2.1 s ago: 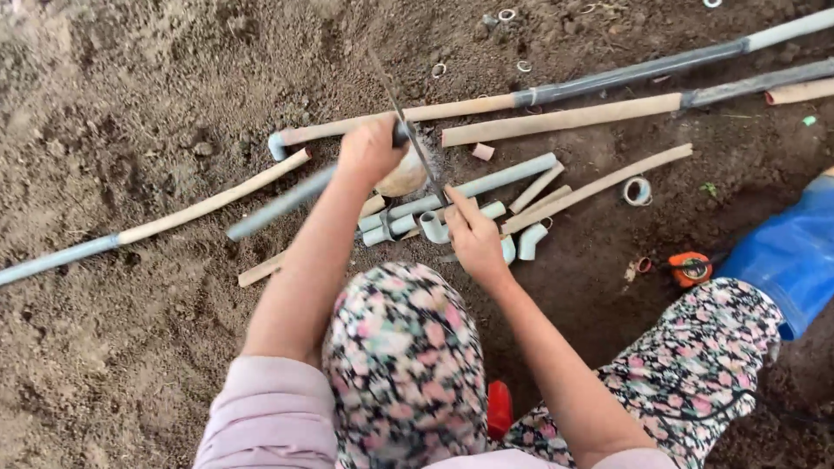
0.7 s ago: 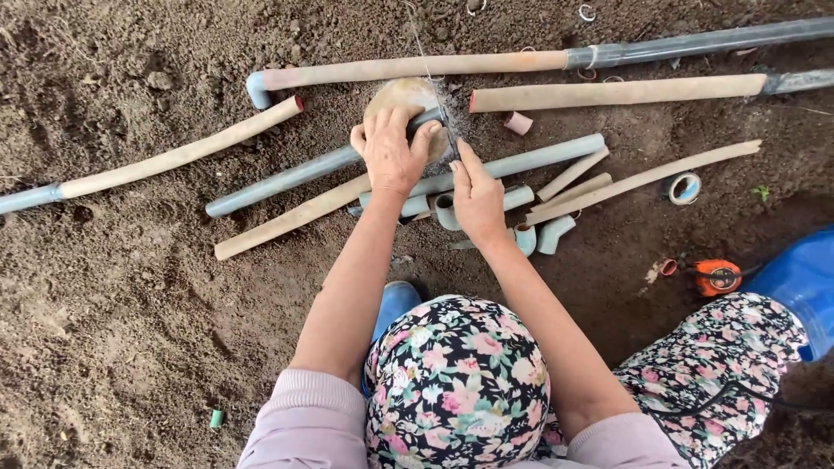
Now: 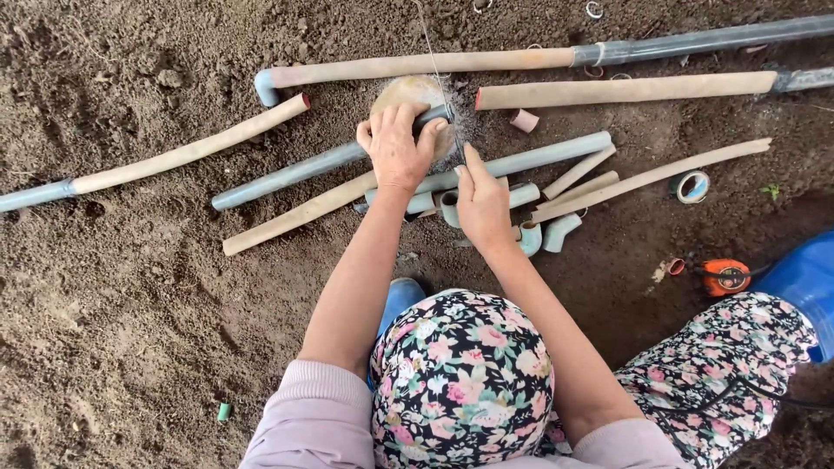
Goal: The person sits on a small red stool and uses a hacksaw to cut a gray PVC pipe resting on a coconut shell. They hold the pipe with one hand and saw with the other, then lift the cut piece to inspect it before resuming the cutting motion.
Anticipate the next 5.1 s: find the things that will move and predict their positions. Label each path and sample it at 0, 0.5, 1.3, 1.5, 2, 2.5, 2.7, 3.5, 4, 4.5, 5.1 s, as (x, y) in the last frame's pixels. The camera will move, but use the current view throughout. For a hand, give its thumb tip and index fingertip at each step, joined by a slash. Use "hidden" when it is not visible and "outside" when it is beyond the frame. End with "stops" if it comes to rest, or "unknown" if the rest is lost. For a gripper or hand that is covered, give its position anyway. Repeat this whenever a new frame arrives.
hacksaw blade with dark handle: (440, 89) (463, 157) (456, 125) (469, 177) (444, 89) (462, 158) (462, 156) (460, 156) (439, 107) (453, 163) (459, 160)
left hand: (447, 121)/(425, 109) (447, 120)/(424, 109) (450, 120)/(427, 107) (449, 119)/(426, 106) (446, 120)/(423, 107) (446, 117)/(422, 105) (445, 116)/(422, 105) (446, 115)/(422, 103) (438, 110)/(415, 99) (438, 107)/(414, 96) (439, 121)/(417, 109)
right hand: (465, 172)/(469, 146) (483, 233)/(488, 208) (470, 198)/(476, 171) (484, 247)/(489, 217) (461, 168)/(468, 144) (479, 229)/(484, 202) (484, 225)/(484, 206) (477, 226)/(481, 205) (466, 180)/(468, 158) (470, 232)/(474, 209) (482, 228)/(485, 204)

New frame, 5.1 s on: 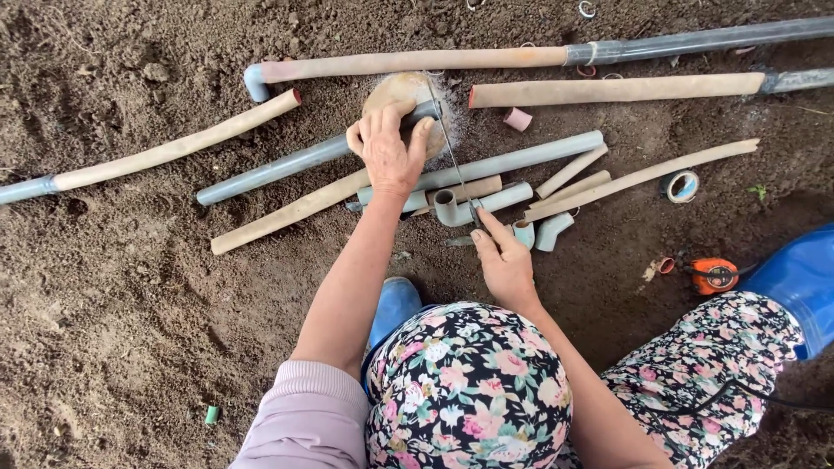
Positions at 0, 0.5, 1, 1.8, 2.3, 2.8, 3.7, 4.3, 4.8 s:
gray PVC pipe: (319, 154) (311, 149) (313, 154) (301, 160) (295, 163) (293, 163) (299, 167) stops
hacksaw blade with dark handle: (455, 160) (448, 149) (445, 139) (412, 95) (433, 159) (401, 86) (451, 169) (436, 167) (418, 105)
left hand: (434, 120)/(411, 106) (429, 116)/(409, 99) (430, 118)/(407, 99) (414, 127)/(389, 121) (415, 122)/(386, 126) (413, 126)/(388, 120) (412, 131)/(384, 126) (418, 127)/(388, 125) (420, 131)/(393, 118)
right hand: (479, 231)/(481, 205) (473, 217)/(476, 194) (469, 214)/(473, 190) (438, 167)/(440, 148) (458, 230)/(462, 209) (426, 155)/(433, 133) (462, 212)/(462, 189) (462, 240)/(463, 214) (442, 185)/(444, 157)

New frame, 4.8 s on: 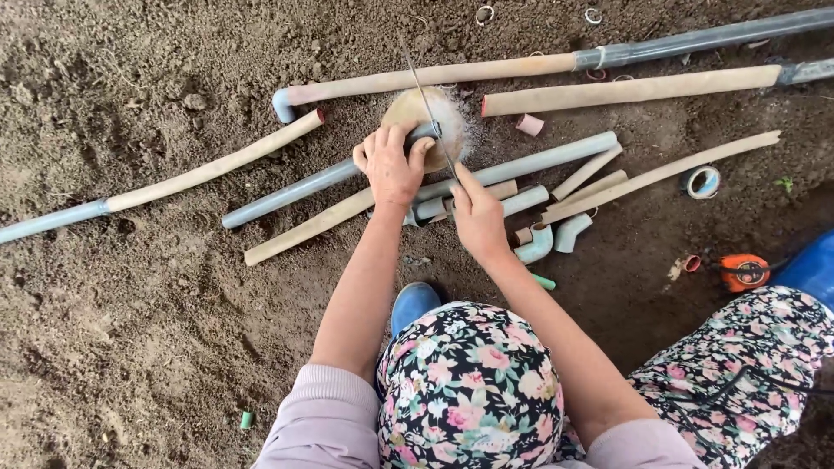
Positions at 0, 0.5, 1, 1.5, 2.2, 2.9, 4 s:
hacksaw blade with dark handle: (433, 119) (433, 129) (453, 173) (424, 108) (418, 97) (419, 94) (435, 133)
right hand: (457, 190)/(459, 165) (460, 195)/(461, 172) (478, 242)/(480, 217) (454, 178)/(456, 153) (449, 169)/(452, 143) (450, 168)/(452, 143) (466, 205)/(468, 178)

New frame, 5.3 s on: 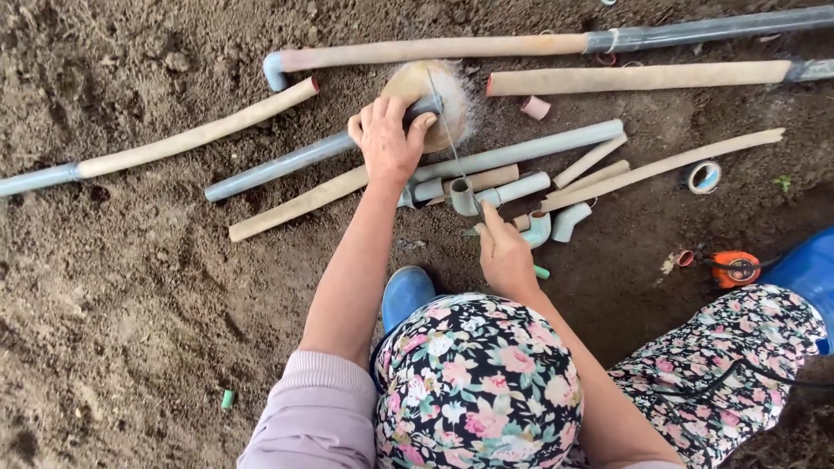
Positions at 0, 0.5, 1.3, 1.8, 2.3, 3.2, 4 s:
hacksaw blade with dark handle: (455, 152) (432, 84) (432, 91) (434, 82) (458, 163) (456, 162) (451, 144)
right hand: (481, 226)/(484, 199) (454, 159)/(461, 132) (459, 163)/(460, 141) (455, 157)/(460, 133) (490, 242)/(491, 218) (486, 239)/(490, 214) (473, 211)/(476, 187)

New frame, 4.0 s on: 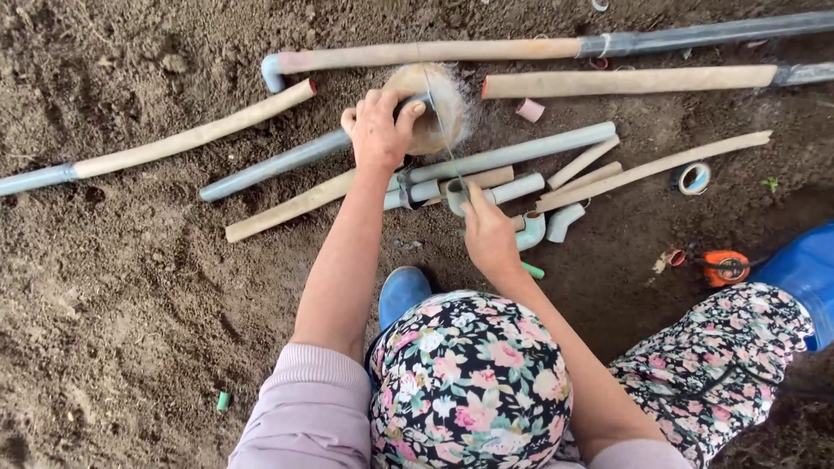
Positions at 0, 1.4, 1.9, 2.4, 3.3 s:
gray PVC pipe: (317, 147) (271, 158) stops
hacksaw blade with dark handle: (444, 141) (515, 139) (515, 139) (515, 139) (505, 128)
thin gray PVC ring: hidden (412, 157) (435, 176) (461, 197) (447, 248)
left hand: (417, 102)/(405, 96) (397, 166)/(398, 159) (413, 160)/(410, 156) (462, 193)/(461, 188) (365, 162)/(357, 139)
right hand: (466, 207)/(469, 183) (499, 234)/(505, 212) (478, 250)/(480, 232) (464, 206)/(468, 191) (527, 188)/(545, 159)

